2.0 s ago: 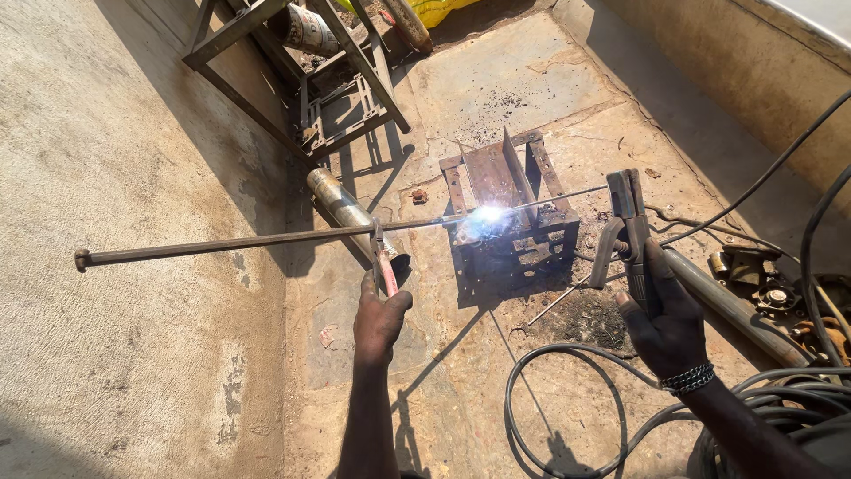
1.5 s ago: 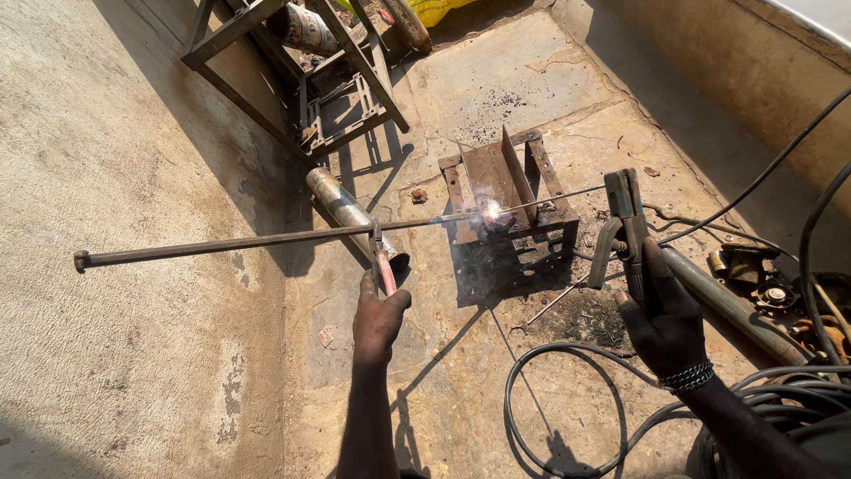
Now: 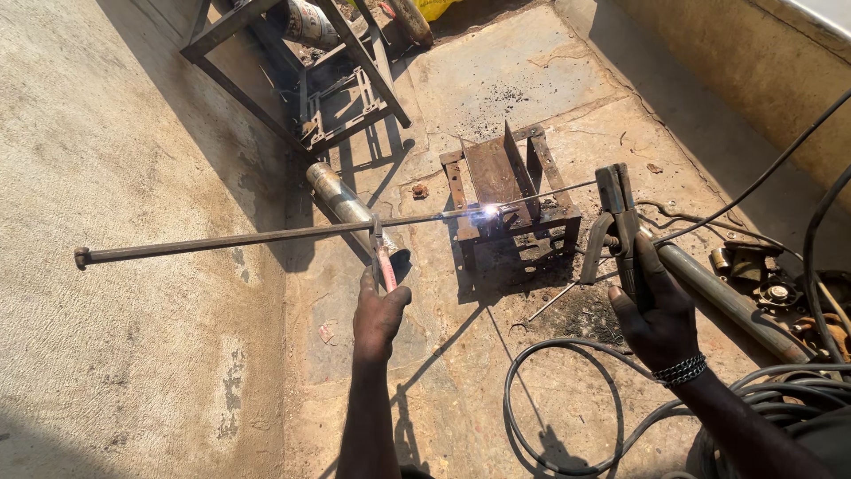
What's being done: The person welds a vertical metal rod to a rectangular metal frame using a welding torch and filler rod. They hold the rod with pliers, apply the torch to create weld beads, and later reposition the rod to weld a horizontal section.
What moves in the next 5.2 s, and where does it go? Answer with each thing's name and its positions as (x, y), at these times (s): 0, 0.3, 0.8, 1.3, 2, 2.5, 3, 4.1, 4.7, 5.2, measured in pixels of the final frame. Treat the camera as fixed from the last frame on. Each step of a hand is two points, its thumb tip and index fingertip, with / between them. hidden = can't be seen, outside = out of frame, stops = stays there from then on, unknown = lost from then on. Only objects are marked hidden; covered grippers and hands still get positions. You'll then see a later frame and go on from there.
welding electrode holder: (625, 230) (626, 231) (629, 232) (629, 232) (622, 229) (617, 229) (615, 232) (644, 226) (659, 227) (655, 228)
thin welding electrode: (548, 194) (549, 194) (552, 195) (551, 196) (548, 193) (543, 193) (544, 195) (558, 183) (570, 185) (567, 187)
right hand: (614, 294)/(643, 236) (616, 295)/(645, 238) (618, 295)/(649, 238) (619, 294)/(649, 237) (613, 290)/(640, 232) (608, 291)/(636, 232) (607, 293)/(635, 235) (628, 285)/(665, 228) (644, 284)/(679, 224) (642, 286)/(678, 226)

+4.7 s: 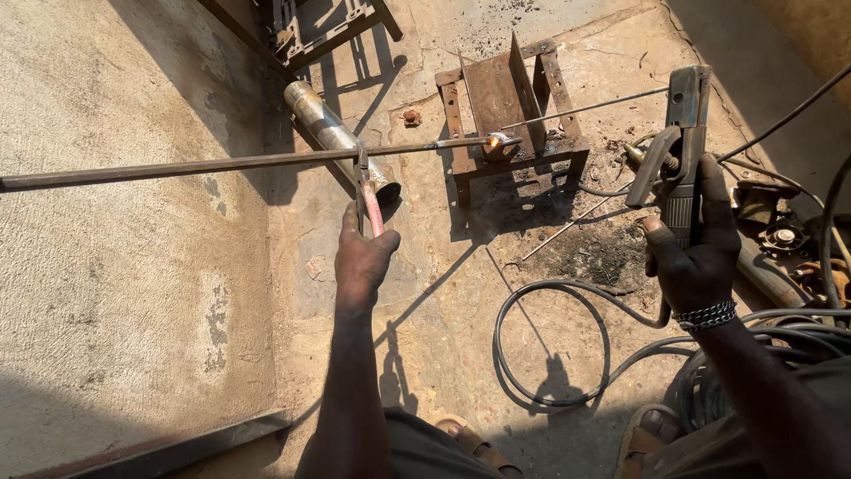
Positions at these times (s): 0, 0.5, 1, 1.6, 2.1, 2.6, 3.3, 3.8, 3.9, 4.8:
long metal rod with end nut: (239, 162) (245, 158) (252, 141) (239, 147) (252, 147) (253, 147) (249, 145) (238, 145) (236, 145) (244, 142)
welding electrode holder: (682, 160) (677, 160) (678, 162) (662, 160) (656, 158) (657, 158) (650, 163) (642, 168) (646, 167) (670, 163)
thin welding electrode: (585, 108) (581, 110) (584, 113) (580, 113) (575, 112) (576, 111) (569, 115) (565, 119) (571, 116) (585, 116)
right hand: (655, 224)/(706, 156) (652, 225)/(704, 158) (651, 226)/(701, 161) (638, 225)/(684, 159) (633, 218)/(682, 154) (632, 220)/(680, 156) (630, 223)/(682, 157) (626, 232)/(674, 170) (630, 230)/(684, 166) (639, 220)/(691, 156)

